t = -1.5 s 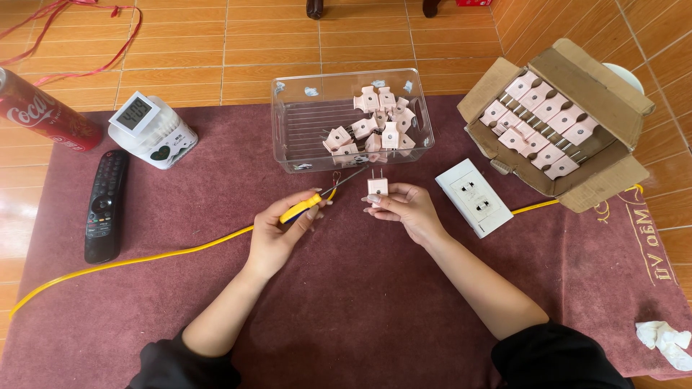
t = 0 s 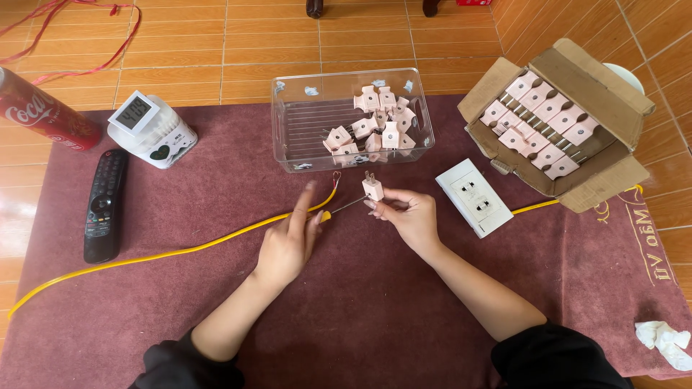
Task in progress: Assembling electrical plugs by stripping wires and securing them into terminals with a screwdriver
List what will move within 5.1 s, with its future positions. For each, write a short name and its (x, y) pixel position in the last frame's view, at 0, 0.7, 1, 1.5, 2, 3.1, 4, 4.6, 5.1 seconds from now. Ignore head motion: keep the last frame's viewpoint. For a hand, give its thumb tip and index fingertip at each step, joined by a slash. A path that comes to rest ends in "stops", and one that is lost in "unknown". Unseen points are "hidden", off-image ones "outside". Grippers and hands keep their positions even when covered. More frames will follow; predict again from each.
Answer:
yellow-handled screwdriver: (325, 216) (329, 214) (328, 213) (325, 214) (326, 214) (328, 220) (354, 251) stops
pink electrical plug: (373, 189) (374, 186) (375, 186) (374, 189) (372, 193) (383, 193) (604, 154) (601, 153) (600, 149)
left hand: (320, 220)/(315, 192) (330, 225)/(319, 194) (327, 221)/(317, 191) (327, 221)/(308, 183) (322, 224)/(330, 209) (327, 226)/(335, 215) (353, 257)/(360, 247) stops
right hand: (374, 204)/(381, 188) (374, 203)/(382, 187) (374, 203)/(381, 186) (373, 203)/(380, 187) (372, 207)/(378, 193) (386, 205)/(392, 197) (609, 158)/(626, 151) (605, 161)/(612, 141) (595, 153)/(603, 159)

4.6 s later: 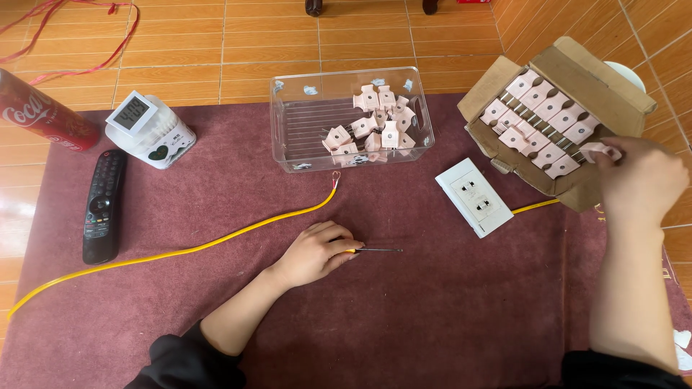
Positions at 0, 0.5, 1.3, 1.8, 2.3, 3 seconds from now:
yellow-handled screwdriver: (354, 251) (353, 251) (247, 173) (242, 180) stops
left hand: (351, 258)/(359, 248) (351, 258)/(358, 248) (254, 176)/(248, 165) (244, 186)/(242, 175) stops
right hand: (603, 160)/(610, 139) (593, 152)/(601, 158) (568, 153)/(571, 147) unknown

